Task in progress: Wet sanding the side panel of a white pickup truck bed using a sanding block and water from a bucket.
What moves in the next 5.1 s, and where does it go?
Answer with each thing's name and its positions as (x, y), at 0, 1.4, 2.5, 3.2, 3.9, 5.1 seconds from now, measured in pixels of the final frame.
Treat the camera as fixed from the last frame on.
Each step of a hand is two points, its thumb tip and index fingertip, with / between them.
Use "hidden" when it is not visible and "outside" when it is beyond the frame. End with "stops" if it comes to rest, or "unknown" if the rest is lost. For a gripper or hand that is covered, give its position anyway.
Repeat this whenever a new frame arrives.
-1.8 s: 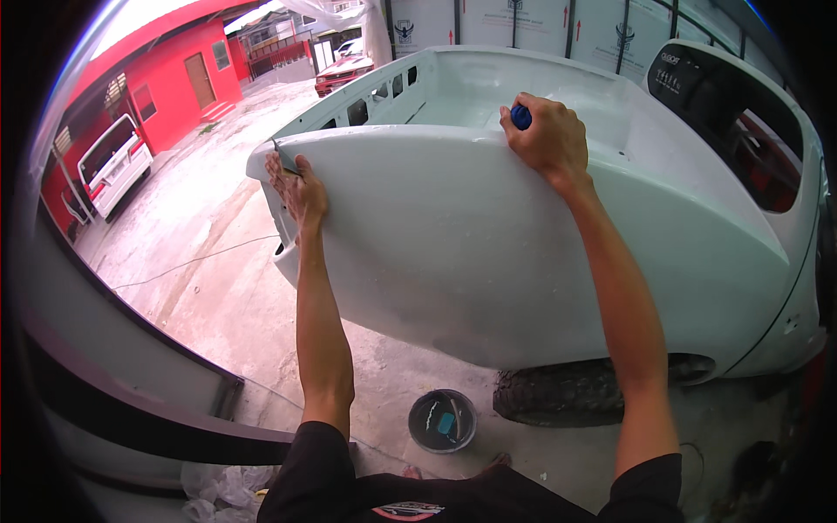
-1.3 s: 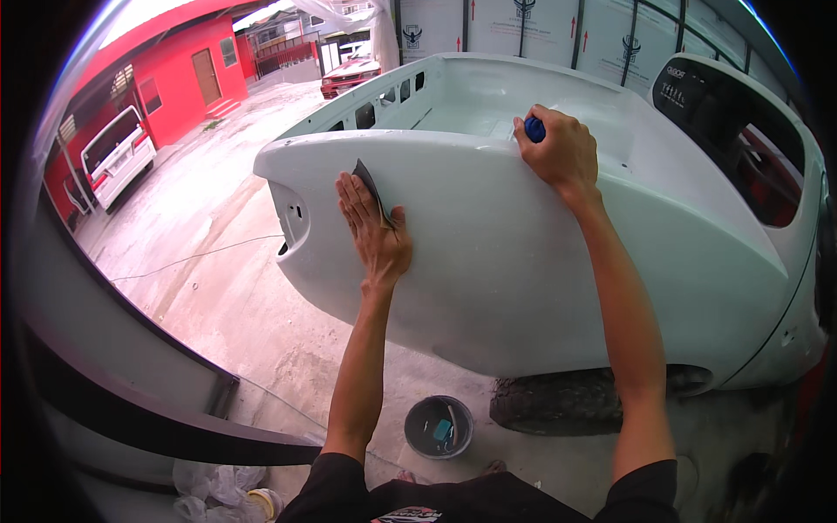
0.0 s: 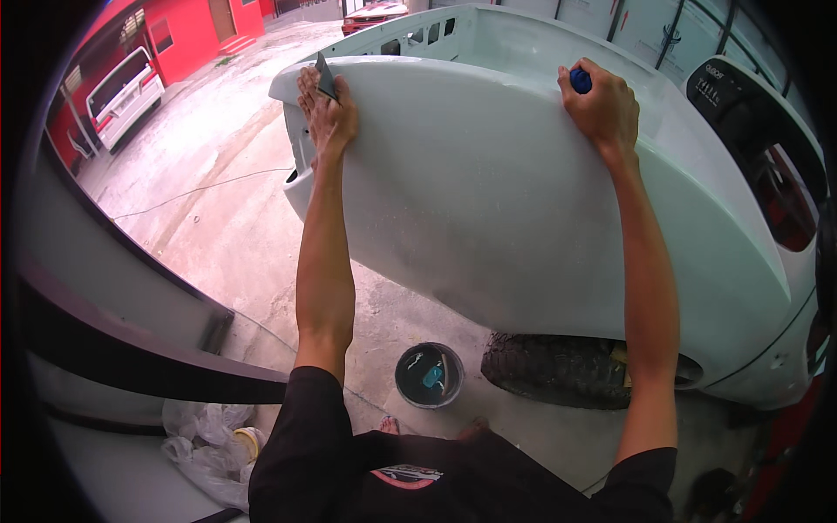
gray sandpaper sanding block: (324, 78) (439, 99) (414, 104) (400, 138) (396, 150) (336, 114)
left hand: (362, 85)/(327, 70) (442, 108)/(404, 72) (431, 117)/(393, 78) (412, 142)/(374, 117) (391, 157)/(369, 130) (370, 153)/(346, 128)

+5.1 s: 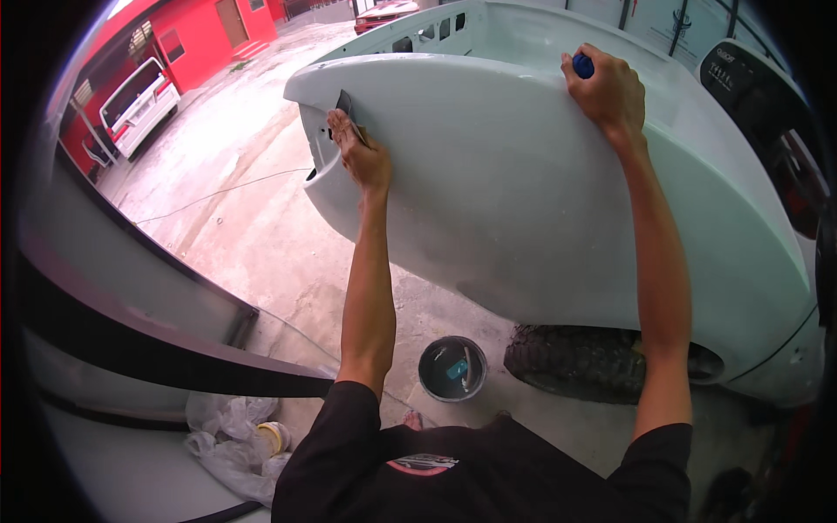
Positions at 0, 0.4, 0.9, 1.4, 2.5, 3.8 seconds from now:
gray sandpaper sanding block: (347, 114) (358, 118) (412, 149) (349, 103) (383, 118) (367, 266)
blue cloth: (583, 64) (584, 66) (588, 67) (579, 62) (584, 63) (444, 253)
left hand: (382, 150)/(357, 126) (379, 138)/(353, 118) (413, 161)/(389, 135) (376, 130)/(353, 100) (396, 140)/(372, 115) (366, 269)/(378, 264)
right hand: (567, 60)/(579, 65) (571, 61)/(583, 66) (573, 63)/(586, 69) (569, 59)/(582, 63) (566, 57)/(581, 63) (431, 247)/(442, 243)

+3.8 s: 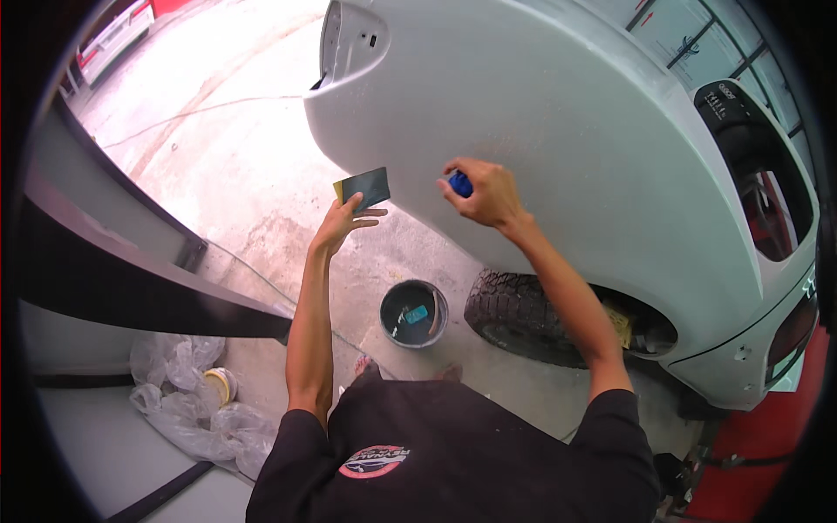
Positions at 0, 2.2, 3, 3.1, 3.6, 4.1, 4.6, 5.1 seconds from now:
gray sandpaper sanding block: (362, 188) (360, 101) outside outside (441, 8) outside (481, 48) (442, 45)
blue cloth: (460, 184) (428, 132) outside outside (539, 2) outside outside outside
left hand: (363, 191)/(372, 188) (349, 115)/(353, 110) outside outside (437, 9)/outside outside (491, 56)/(448, 17) (480, 76)/(433, 40)
right hand: (449, 176)/(459, 174) (395, 126)/(400, 114) outside (515, 1)/outside outside outside outside outside

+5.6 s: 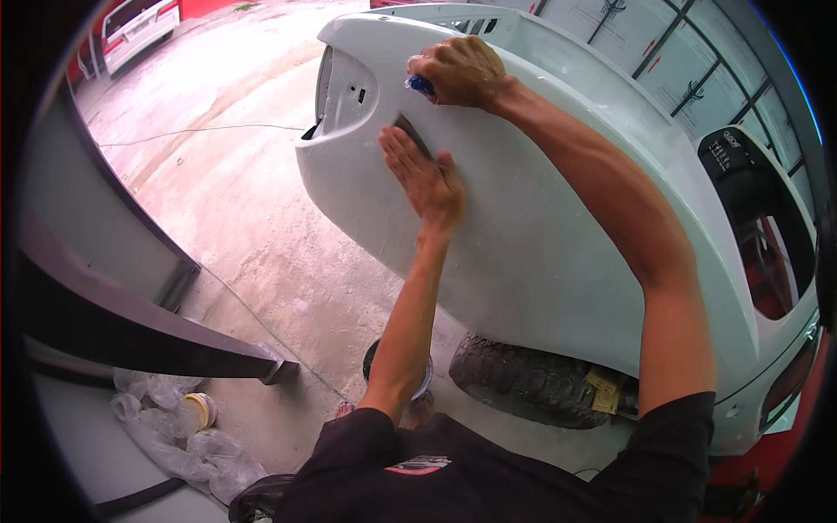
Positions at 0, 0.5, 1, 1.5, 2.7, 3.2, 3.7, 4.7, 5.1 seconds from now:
gray sandpaper sanding block: (411, 136) (406, 112) (416, 123) (411, 149) (399, 101) (440, 144) (387, 60) (450, 129) (415, 75)
blue cloth: (421, 84) (500, 51) (577, 68) (575, 71) (567, 65) (571, 71) (566, 61) (574, 74) (573, 70)
left hand: (442, 147)/(393, 124) (462, 148)/(414, 115) (455, 143)/(403, 115) (422, 165)/(400, 136) (436, 130)/(393, 94) (450, 146)/(415, 102) (425, 90)/(393, 49) (455, 130)/(421, 86) (434, 97)/(402, 54)
right hand: (425, 80)/(423, 73) (496, 57)/(501, 47) (555, 69)/(567, 81) (551, 69)/(566, 78) (545, 67)/(559, 73) (549, 68)/(563, 69) (548, 61)/(563, 61) (553, 73)/(567, 67) (554, 69)/(567, 68)

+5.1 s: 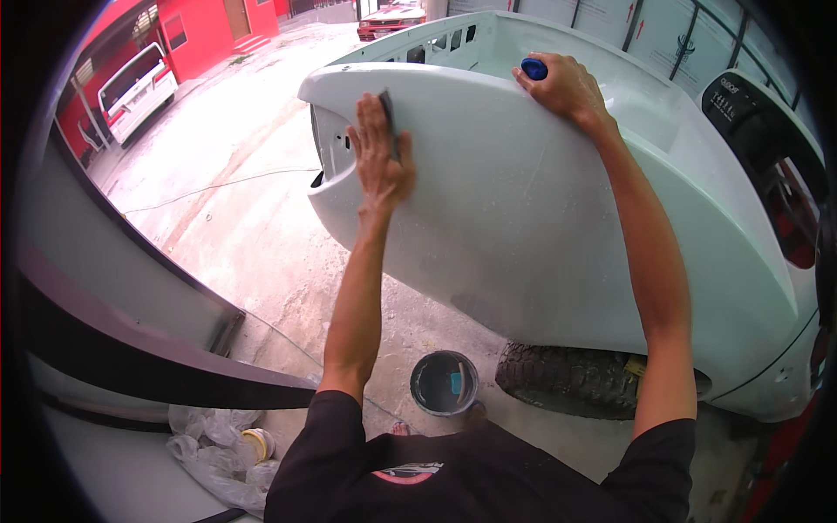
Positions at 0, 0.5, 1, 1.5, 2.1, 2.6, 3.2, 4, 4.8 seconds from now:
gray sandpaper sanding block: (387, 116) (330, 73) (397, 99) (364, 95) (352, 337) (338, 449) (350, 400) (347, 348) (437, 334)
blue cloth: (534, 68) (523, 67) (539, 75) (541, 74) (430, 121) (335, 77) (480, 159) (335, 173) (417, 338)
left hand: (408, 132)/(371, 99) (355, 91)/(346, 67) (371, 106)/(361, 83) (354, 104)/(344, 83) (350, 337)/(355, 344) (336, 446)/(337, 445) (349, 398)/(350, 402) (350, 347)/(352, 346) (423, 330)/(451, 339)
right hand: (514, 73)/(529, 66) (512, 76)/(523, 74) (520, 79)/(532, 75) (527, 82)/(533, 66) (398, 133)/(414, 87) (320, 94)/(312, 67) (462, 188)/(436, 145) (334, 193)/(319, 174) (406, 328)/(423, 327)

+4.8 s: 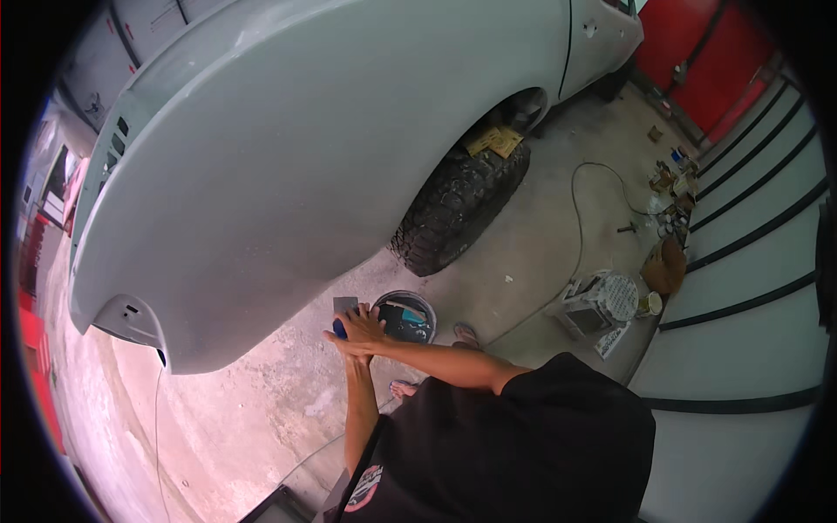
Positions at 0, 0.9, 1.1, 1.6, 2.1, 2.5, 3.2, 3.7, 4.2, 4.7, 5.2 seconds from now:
gray sandpaper sanding block: (345, 309) (418, 348) (427, 374) (419, 375) (301, 288) (130, 176) (96, 252) (107, 235) (146, 160) (227, 61) (266, 38)
blue cloth: (341, 328) (392, 356) (405, 363) (405, 349) (267, 384) (98, 350) (68, 267) (65, 280) (61, 290) stops
left hand: (335, 319)/(356, 298) (401, 337)/(401, 352) (397, 351)/(391, 350) (409, 344)/(405, 337) (251, 386)/(255, 374) (88, 343)/(86, 340) (69, 252)/(67, 262) (62, 262)/(64, 272) (59, 271)/(60, 280) stops
right hand: (327, 334)/(334, 318) (419, 345)/(417, 350) (418, 377)/(414, 374) (422, 378)/(417, 373) (320, 296)/(299, 288) (152, 179)/(116, 160) (113, 232)/(90, 226) (119, 214)/(102, 214) (156, 158)/(135, 155) (223, 75)/(212, 69) (263, 57)/(257, 44)

